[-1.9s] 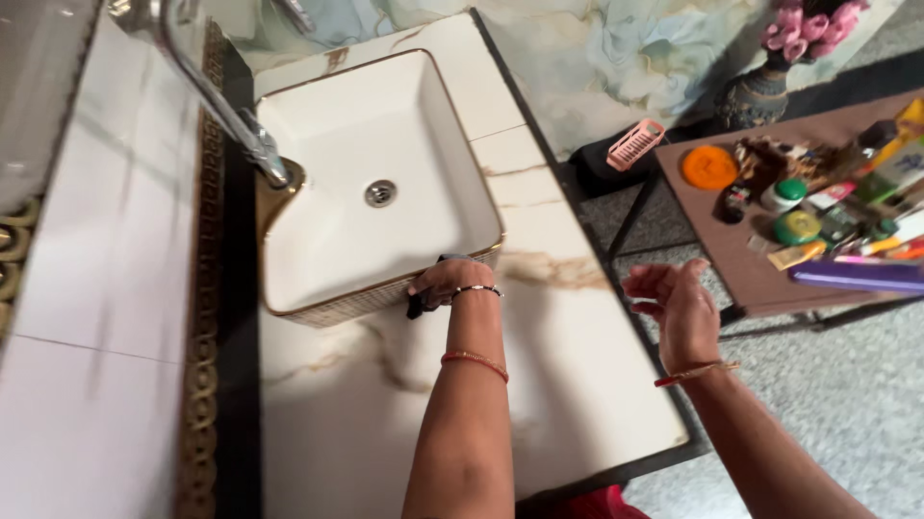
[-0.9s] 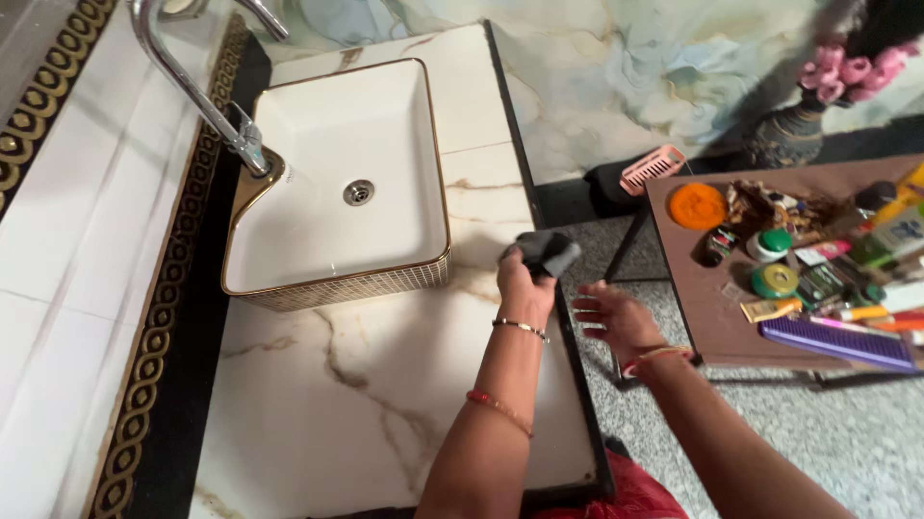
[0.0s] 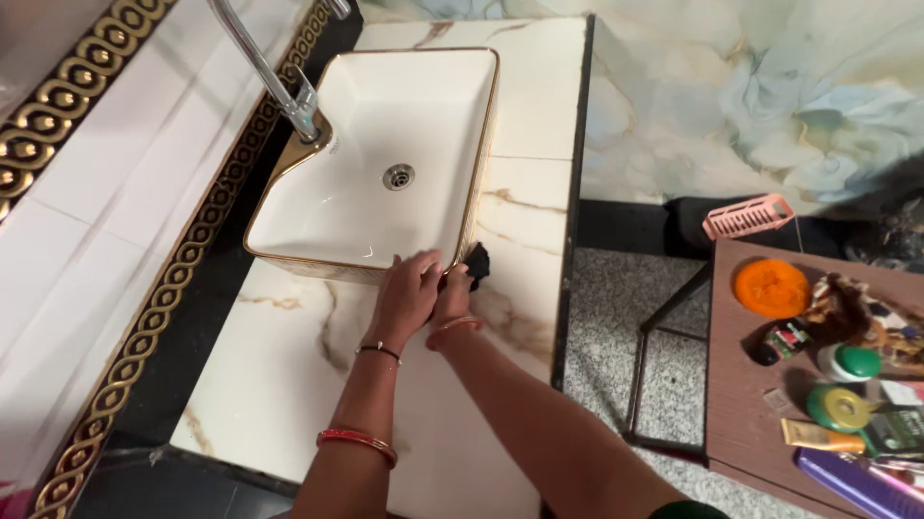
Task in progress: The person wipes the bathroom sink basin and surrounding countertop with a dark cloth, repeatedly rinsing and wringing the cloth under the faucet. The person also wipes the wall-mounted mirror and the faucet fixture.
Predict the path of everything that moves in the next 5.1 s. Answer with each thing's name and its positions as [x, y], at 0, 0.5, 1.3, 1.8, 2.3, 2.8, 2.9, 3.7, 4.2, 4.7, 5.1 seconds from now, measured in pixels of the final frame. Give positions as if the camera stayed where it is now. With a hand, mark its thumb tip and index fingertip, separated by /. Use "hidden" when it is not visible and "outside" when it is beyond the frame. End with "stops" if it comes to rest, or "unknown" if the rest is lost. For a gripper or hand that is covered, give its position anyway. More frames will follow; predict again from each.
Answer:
black and gray cloth: [474, 267] [464, 336] [452, 313] [448, 285] [451, 222] [476, 155] [477, 148] [477, 156] [475, 142] [425, 151] [376, 160]
left hand: [439, 267]/[441, 258] [438, 314]/[441, 311] [428, 309]/[434, 307] [426, 315]/[430, 313] [456, 227]/[438, 262] [474, 145]/[470, 156] [473, 138]/[467, 158] [474, 148]/[459, 166] [424, 153]/[409, 168] [414, 162]/[410, 178] [416, 156]/[412, 171]
right hand: [462, 267]/[439, 268] [482, 315]/[464, 299] [468, 301]/[475, 285] [478, 247]/[450, 270] [483, 175]/[463, 214] [500, 116]/[490, 146] [498, 112]/[488, 141] [456, 120]/[463, 140] [444, 116]/[466, 131] [393, 132]/[412, 145] [342, 136]/[350, 158]

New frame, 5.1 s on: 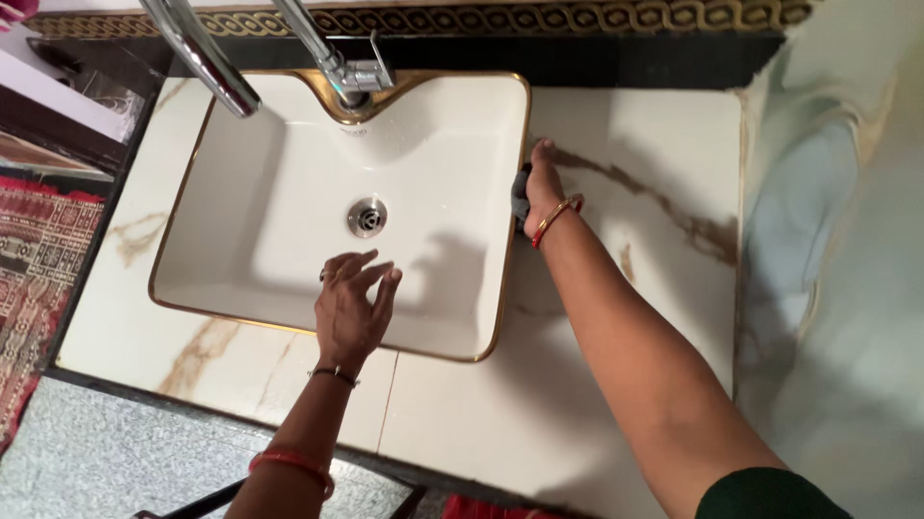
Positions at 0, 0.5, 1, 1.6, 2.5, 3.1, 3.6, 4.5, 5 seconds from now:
black and gray cloth: [521, 199] [528, 129] [503, 83] [426, 75] [545, 105] [354, 251] [297, 273] [225, 390] outside
left hand: [397, 273]/[391, 268] [388, 268]/[379, 265] [395, 264]/[376, 262] [391, 259]/[373, 257] [362, 254]/[352, 247] [347, 267]/[294, 227] [301, 266]/[260, 267] [221, 379]/[232, 372] outside
right hand: [544, 138]/[514, 161] [519, 67]/[505, 91] [454, 79]/[457, 91] [381, 67]/[369, 72] [537, 84]/[523, 63] [355, 205]/[327, 186] [410, 282]/[386, 284] [399, 303]/[396, 289] [268, 406]/[263, 396]

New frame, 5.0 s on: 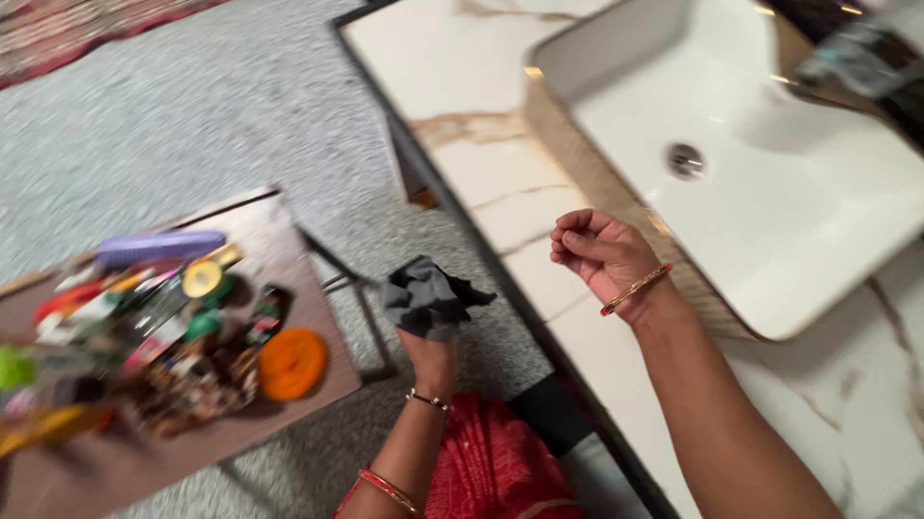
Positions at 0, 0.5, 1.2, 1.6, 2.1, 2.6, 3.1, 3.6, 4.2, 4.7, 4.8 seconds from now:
black and gray cloth: [429, 300] [333, 375] [193, 464] [207, 434] [274, 350] [618, 217] [717, 227] [695, 229] [703, 201] [667, 227] [677, 219]
chrome faucet lever handle: [871, 72] [871, 72] [871, 72] [871, 72] [871, 72] [871, 72] [871, 72] [871, 72] [834, 106] [868, 94] [868, 94]
left hand: [437, 282]/[440, 284] [339, 372]/[329, 361] [207, 437]/[202, 427] [218, 412]/[199, 408] [275, 338]/[290, 328] [593, 255]/[559, 188] [709, 232]/[700, 160] [733, 198]/[708, 184] [719, 149]/[720, 152] [662, 166]/[685, 170] [679, 162]/[696, 171]
right hand: [571, 235]/[566, 224] [302, 288]/[300, 285] outside/[27, 468] [46, 442]/[39, 425] [301, 381]/[261, 326] [643, 240]/[674, 212] [728, 183]/[729, 220] [795, 132]/[810, 117] [810, 122]/[832, 103] [712, 114]/[700, 126] [701, 117]/[688, 131]

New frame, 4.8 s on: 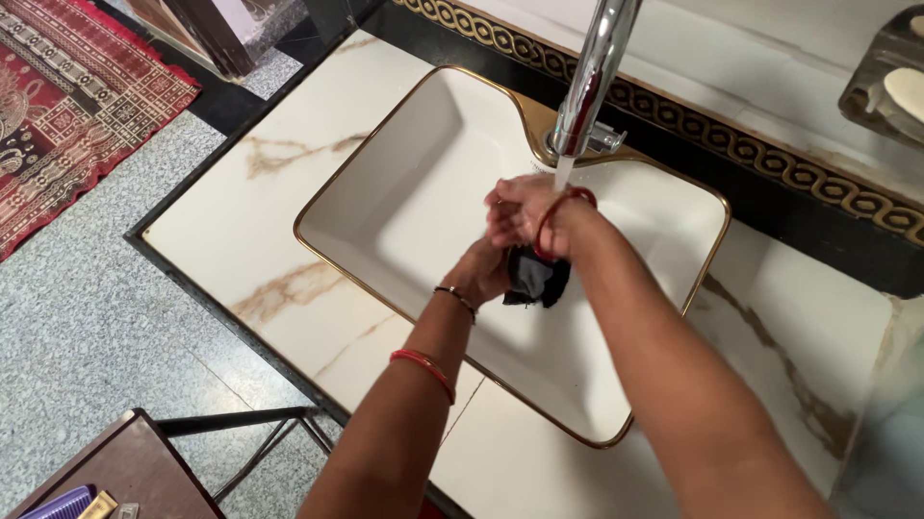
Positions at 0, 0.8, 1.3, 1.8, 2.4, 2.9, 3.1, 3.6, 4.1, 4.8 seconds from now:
black and gray cloth: [536, 274] [551, 273] [548, 263] [572, 256] [576, 239] [599, 200] [635, 180] [629, 227] [594, 326] [578, 333]
left hand: [514, 222]/[533, 224] [555, 237]/[554, 223] [561, 241]/[555, 233] [578, 240]/[573, 230] [601, 208]/[579, 222] [612, 158]/[604, 136] [624, 181]/[617, 155] [428, 272]/[417, 271] [426, 262]/[421, 263] [434, 247]/[424, 244]
right hand: [503, 188]/[497, 205] [505, 196]/[498, 204] [549, 189]/[544, 176] [613, 156]/[618, 129] [617, 146]/[619, 141] [600, 195]/[597, 127] [663, 164]/[644, 145] [638, 261]/[629, 240] [647, 345]/[620, 333] [561, 396]/[594, 408]

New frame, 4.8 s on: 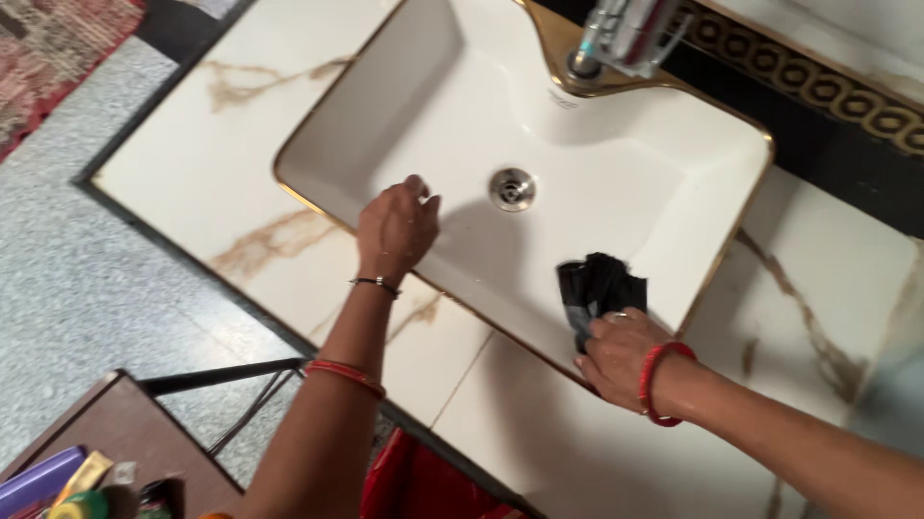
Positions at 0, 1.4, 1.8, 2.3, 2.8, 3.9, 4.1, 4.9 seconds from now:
black and gray cloth: [599, 296] [369, 152] [403, 30] [433, 21] [480, 92] [563, 287] [600, 235] [445, 48]
left hand: [437, 199]/[425, 195] [311, 108]/[326, 121] [327, 118]/[325, 125] [328, 121]/[324, 123] [330, 123]/[327, 126] [318, 122]/[320, 130] [320, 122]/[321, 133] [314, 122]/[312, 130]
right hand: [580, 364]/[613, 375] [358, 137]/[369, 138] [434, 11]/[434, 25] outside [458, 82]/[516, 73] [566, 345]/[580, 334] [591, 282]/[599, 275] [470, 94]/[472, 71]

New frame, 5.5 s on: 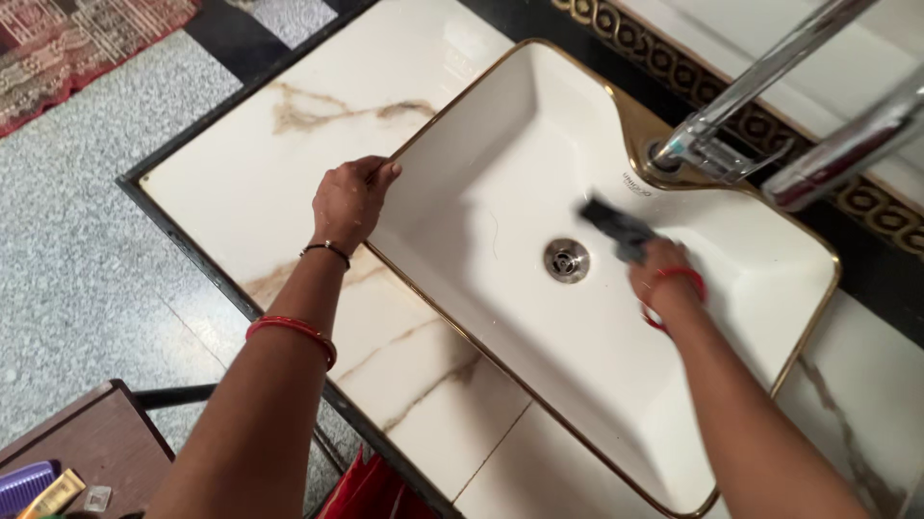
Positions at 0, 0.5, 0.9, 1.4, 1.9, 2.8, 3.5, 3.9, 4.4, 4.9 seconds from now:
black and gray cloth: [624, 231] [733, 336] [733, 336] [733, 336] [733, 336] [733, 336] [692, 307] [665, 322] [626, 315] [643, 312]
chrome faucet lever handle: [739, 169] [741, 161] [775, 164] hidden hidden [865, 214] stops
left hand: [397, 168]/[389, 173] [518, 295]/[479, 220] [609, 352]/[589, 268] [592, 378]/[588, 298] [514, 275]/[470, 205] [509, 296]/[489, 227] [647, 304]/[628, 300] [665, 250]/[659, 247] [561, 248]/[590, 255] [580, 263]/[603, 280]
right hand: [635, 261]/[649, 248] [770, 124]/[745, 128] [779, 177]/[800, 156] [625, 240]/[613, 248] [585, 188]/[571, 196] [652, 171]/[622, 165] [617, 316]/[620, 301] [601, 250]/[602, 230] [582, 281]/[585, 278] [627, 229]/[621, 258]

